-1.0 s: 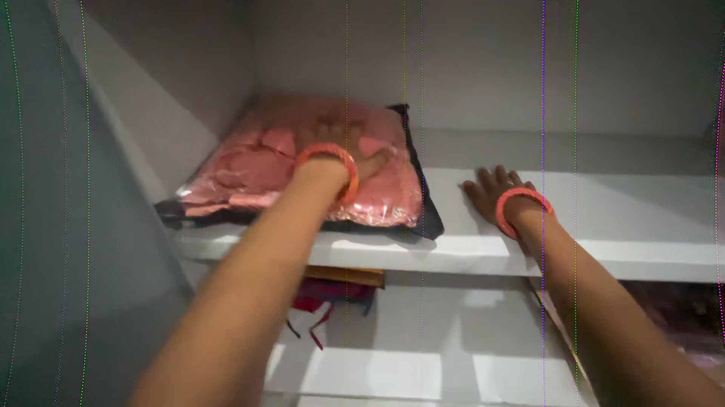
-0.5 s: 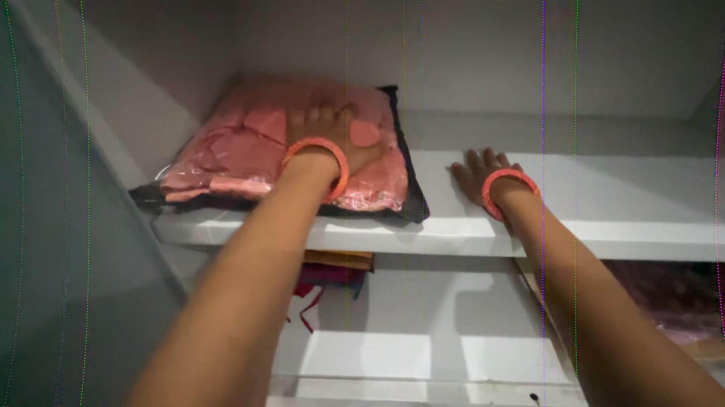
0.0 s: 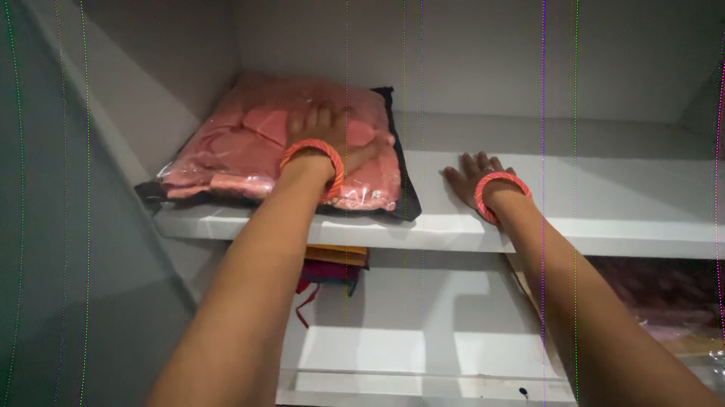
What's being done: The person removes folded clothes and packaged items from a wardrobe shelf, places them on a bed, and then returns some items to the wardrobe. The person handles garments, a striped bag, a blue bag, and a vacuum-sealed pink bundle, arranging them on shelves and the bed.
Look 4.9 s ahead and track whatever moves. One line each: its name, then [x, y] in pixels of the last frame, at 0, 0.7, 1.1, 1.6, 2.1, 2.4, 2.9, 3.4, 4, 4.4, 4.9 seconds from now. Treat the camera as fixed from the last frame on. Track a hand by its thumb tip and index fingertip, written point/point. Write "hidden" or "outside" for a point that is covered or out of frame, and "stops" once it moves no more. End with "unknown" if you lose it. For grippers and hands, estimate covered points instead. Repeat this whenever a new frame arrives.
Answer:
pink bundle in clear plastic bag: [285, 147] [278, 147] [289, 149] [291, 166] [291, 166] [291, 166] [291, 166] hidden hidden hidden hidden
left hand: [387, 146]/[339, 107] [378, 142]/[336, 109] [376, 162]/[347, 115] [429, 155]/[418, 119] [466, 203]/[456, 172] [517, 236]/[502, 224] [658, 298]/[642, 271] outside unknown
right hand: [448, 173]/[466, 157] [442, 175]/[461, 158] [446, 175]/[465, 158] [452, 197]/[475, 178] [503, 233]/[516, 203] [554, 266]/[566, 229] [681, 349]/[718, 332] outside unknown

